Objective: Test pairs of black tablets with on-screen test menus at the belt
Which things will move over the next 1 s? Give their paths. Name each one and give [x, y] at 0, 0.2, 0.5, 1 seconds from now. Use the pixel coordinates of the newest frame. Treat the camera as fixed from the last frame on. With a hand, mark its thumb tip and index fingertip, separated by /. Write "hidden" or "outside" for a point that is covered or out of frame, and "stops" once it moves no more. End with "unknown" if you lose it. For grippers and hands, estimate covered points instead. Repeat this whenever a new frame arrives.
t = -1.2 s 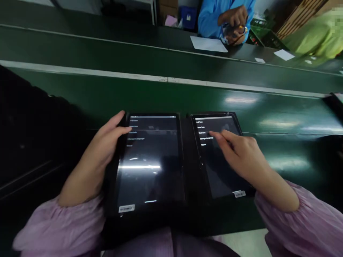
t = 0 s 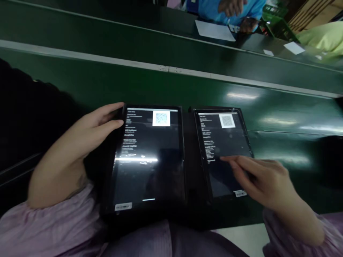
left hand: [123, 119]/[122, 103] [122, 119]/[122, 101] [135, 125]/[123, 100] [123, 114]/[125, 103]
right hand: [231, 161]/[221, 167] [244, 157]/[234, 165] [239, 156]/[225, 157] [219, 121]/[218, 135]

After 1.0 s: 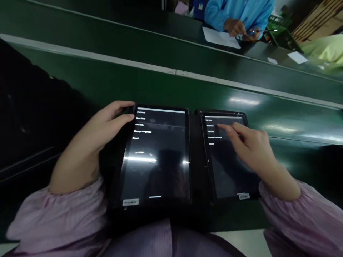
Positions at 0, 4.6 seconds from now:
right hand: [226, 125]/[224, 139] outside

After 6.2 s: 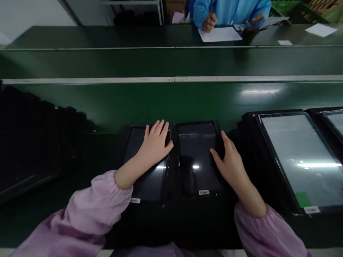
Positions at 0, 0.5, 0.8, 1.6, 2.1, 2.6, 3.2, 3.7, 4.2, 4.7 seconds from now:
left hand: [169, 140]/[167, 124] [162, 128]/[159, 121] [161, 127]/[159, 120] [124, 157]/[123, 144] [123, 161]/[124, 145] [128, 145]/[122, 132] [130, 179]/[121, 146] [133, 171]/[110, 140] [133, 182]/[116, 146] [126, 178]/[115, 146]
right hand: [210, 147]/[217, 130] [209, 141]/[220, 121] [216, 141]/[224, 127] [233, 166]/[236, 157] [228, 171]/[233, 157] [210, 181]/[211, 192] [215, 183]/[220, 197] [217, 179]/[215, 189] [209, 188]/[214, 201] [198, 189]/[202, 200]

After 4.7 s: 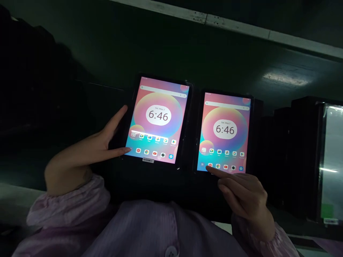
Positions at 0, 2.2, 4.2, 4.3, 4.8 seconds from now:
left hand: [133, 147]/[118, 104] [115, 114]/[116, 106] [127, 103]/[132, 92] [130, 103]/[135, 95] [138, 118]/[142, 98]
right hand: [220, 179]/[218, 189] [244, 141]/[246, 164] [185, 129]/[178, 119] [177, 126]/[172, 116] [178, 124]/[174, 116]

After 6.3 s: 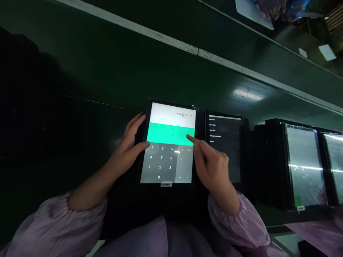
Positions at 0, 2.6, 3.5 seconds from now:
left hand: [148, 137]/[146, 115] [151, 135]/[146, 111] [153, 112]/[151, 97]

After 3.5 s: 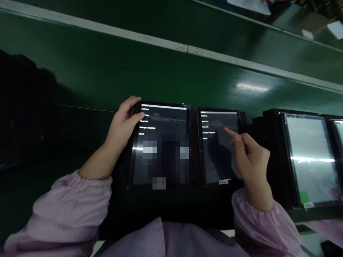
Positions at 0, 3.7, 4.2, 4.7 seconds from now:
right hand: [234, 135]/[227, 146] [249, 155]/[247, 142] [291, 153]/[256, 140] [252, 164]/[250, 145]

